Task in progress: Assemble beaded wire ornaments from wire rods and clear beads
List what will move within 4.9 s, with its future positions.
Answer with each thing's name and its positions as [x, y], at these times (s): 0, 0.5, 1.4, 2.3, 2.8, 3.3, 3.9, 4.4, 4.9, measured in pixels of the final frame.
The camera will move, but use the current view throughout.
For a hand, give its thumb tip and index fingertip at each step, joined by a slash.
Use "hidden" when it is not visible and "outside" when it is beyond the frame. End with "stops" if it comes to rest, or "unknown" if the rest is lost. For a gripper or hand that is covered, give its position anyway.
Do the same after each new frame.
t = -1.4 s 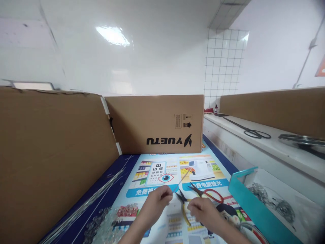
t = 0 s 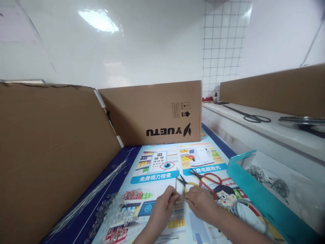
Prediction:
thin silver wire rods: [176, 184] [167, 179] [170, 181] [166, 198] [170, 199] [167, 186] [168, 186] [176, 202] [177, 204]
left hand: [176, 194]/[178, 199] [170, 190]/[171, 193] [170, 191]/[170, 196] [151, 210]/[154, 214] [154, 217]/[159, 218] [154, 204]/[159, 205] [155, 203]/[159, 206] [162, 216]/[167, 218] [164, 216]/[169, 219]
right hand: [189, 199]/[189, 202] [189, 198]/[189, 202] [189, 198]/[189, 201] [187, 198]/[184, 198] [188, 198]/[187, 201] [188, 200]/[187, 202] [188, 193]/[186, 196] [185, 196]/[185, 195] [185, 192]/[188, 197]

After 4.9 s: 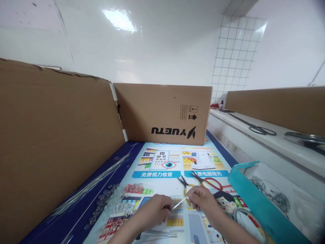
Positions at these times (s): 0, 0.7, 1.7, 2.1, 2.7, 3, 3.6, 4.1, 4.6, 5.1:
left hand: [166, 214]/[170, 217] [169, 208]/[172, 212] stops

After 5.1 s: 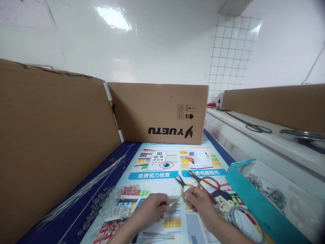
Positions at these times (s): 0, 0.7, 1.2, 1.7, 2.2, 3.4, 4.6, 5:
thin silver wire rods: [176, 201] [175, 200] [175, 200] [177, 201] [177, 199] [159, 187] [158, 191] [155, 181]
red-handled scissors: [204, 182] [204, 182] [204, 182] [204, 182] [204, 182] [205, 185] [214, 185] [213, 188]
yellow-handled pliers: [185, 186] [185, 186] [185, 186] [185, 186] [185, 186] [185, 186] [191, 192] [192, 188]
left hand: [166, 209]/[169, 211] [166, 207]/[169, 209] [167, 207]/[170, 209] [167, 211]/[170, 215] [175, 211]/[177, 214] [172, 205]/[172, 210] [164, 207]/[166, 209] [155, 195]/[158, 200]
right hand: [186, 193]/[188, 199] [186, 193]/[187, 199] [186, 192]/[188, 199] [187, 192]/[188, 199] [181, 199]/[178, 202] [210, 176]/[209, 179] [201, 195]/[198, 197] [169, 241]/[169, 237]

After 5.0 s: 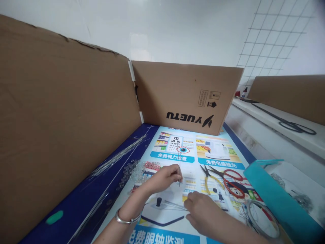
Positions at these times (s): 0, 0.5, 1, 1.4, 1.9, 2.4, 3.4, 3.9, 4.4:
thin silver wire rods: [179, 164] [177, 162] [180, 165] [190, 173] [197, 178] [194, 182] stops
single silver wire rod: [175, 205] [170, 211] [170, 210] [183, 192] hidden hidden hidden hidden hidden
left hand: [180, 177]/[182, 181] [177, 173]/[180, 176] [178, 177]/[180, 180] [183, 185]/[187, 187] [186, 188]/[191, 191] [186, 189]/[189, 190] [188, 189]/[189, 189] [192, 190]/[192, 191] [194, 188]/[192, 189]
right hand: [190, 215]/[189, 211] [183, 209]/[182, 212] [185, 205]/[184, 209] [192, 184]/[190, 184] [195, 183]/[194, 185] [198, 177]/[200, 185] [199, 176]/[200, 182] [199, 177]/[203, 183] [200, 176]/[203, 182]

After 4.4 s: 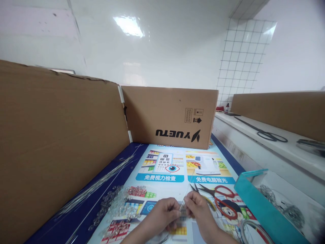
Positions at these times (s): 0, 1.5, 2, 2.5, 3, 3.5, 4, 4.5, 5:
thin silver wire rods: [182, 205] [187, 194] [187, 194] [187, 196] [184, 200] [185, 198] [185, 199] [184, 201] [176, 203]
loose silver wire rods: outside outside outside outside outside outside outside outside [148, 225]
left hand: [180, 213]/[178, 215] [155, 167]/[155, 164] unknown
right hand: [185, 197]/[188, 204] [184, 192]/[186, 202] [185, 192]/[187, 202] [187, 192]/[188, 199] [186, 194]/[186, 199] [189, 191]/[187, 197] [188, 193]/[187, 199] [186, 194]/[185, 202] [180, 194]/[179, 202]

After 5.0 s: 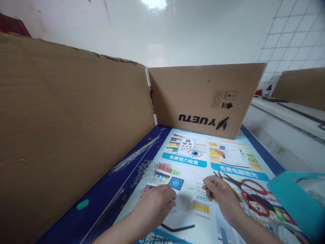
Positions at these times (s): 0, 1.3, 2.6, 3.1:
thin silver wire rods: [203, 187] [207, 174] [200, 166] [198, 166]
loose silver wire rods: [178, 199] [197, 176] hidden hidden
left hand: [173, 201]/[175, 204] [190, 176]/[191, 184] [180, 162]/[182, 160] [180, 161]/[181, 158]
right hand: [207, 180]/[206, 187] [223, 168]/[219, 173] [225, 167]/[217, 165] [224, 167]/[218, 165]

